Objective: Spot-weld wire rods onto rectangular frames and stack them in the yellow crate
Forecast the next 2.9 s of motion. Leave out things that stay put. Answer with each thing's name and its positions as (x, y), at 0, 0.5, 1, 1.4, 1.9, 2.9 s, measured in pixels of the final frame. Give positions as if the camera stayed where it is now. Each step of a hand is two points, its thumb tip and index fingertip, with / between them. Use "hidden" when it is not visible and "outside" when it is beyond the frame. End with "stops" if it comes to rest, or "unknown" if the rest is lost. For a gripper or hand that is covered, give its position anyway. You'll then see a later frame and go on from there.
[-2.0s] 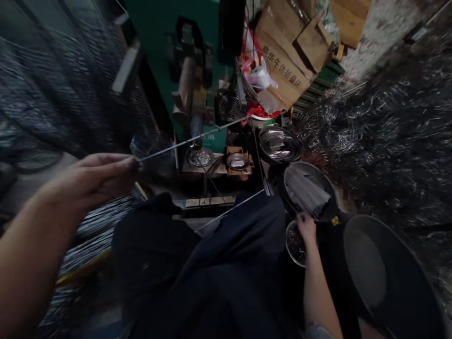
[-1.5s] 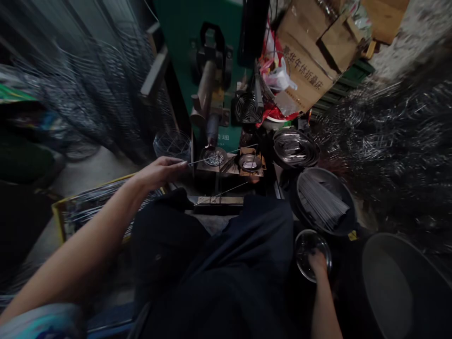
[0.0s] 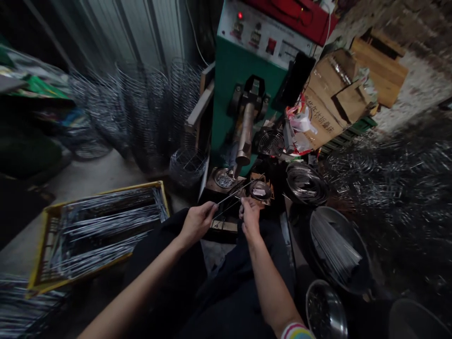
rectangular wire frame: (232, 201) (236, 198) (231, 193) (231, 188) (230, 186) (236, 184)
left hand: (220, 205)/(219, 213) (225, 204)/(223, 210) (211, 212)/(212, 217) (210, 208)/(211, 214) (211, 205)/(213, 209) (217, 192)/(217, 199)
right hand: (243, 198)/(243, 202) (246, 204)/(247, 211) (237, 192)/(237, 196) (235, 188)/(236, 193) (236, 185)/(237, 189) (243, 178)/(242, 184)

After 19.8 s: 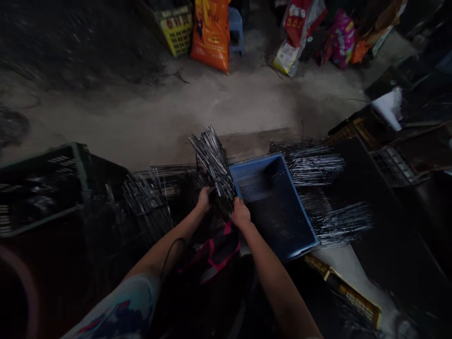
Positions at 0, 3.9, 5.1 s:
bundle of wire frames: (214, 172) (316, 168) (261, 187)
left hand: (211, 182)/(219, 184) (286, 157)/(300, 164) (265, 173)/(271, 176)
right hand: (235, 212)/(236, 199) (336, 208)/(329, 185) (258, 239)/(261, 236)

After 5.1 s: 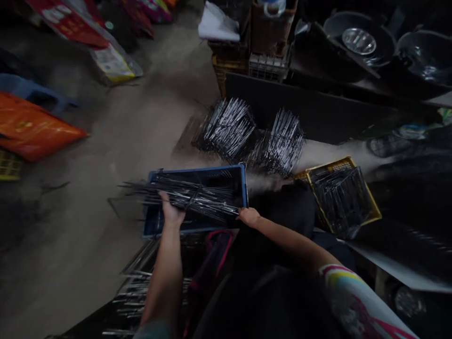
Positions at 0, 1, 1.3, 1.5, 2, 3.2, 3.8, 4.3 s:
bundle of wire frames: (185, 196) (186, 193) (192, 193) (192, 191) (196, 193) (188, 192) (197, 199) (195, 195)
left hand: (159, 191)/(177, 182) (169, 185)/(183, 183) (195, 215)/(197, 215) (190, 199)/(189, 190) (196, 182)/(200, 180) (203, 199)/(205, 201) (202, 190)/(202, 189) (204, 184)/(204, 179)
right hand: (236, 220)/(238, 215) (229, 212)/(229, 211) (237, 208)/(238, 207) (241, 205)/(241, 204) (234, 198)/(233, 198) (222, 185)/(225, 191) (231, 176)/(230, 173) (211, 201)/(212, 198)

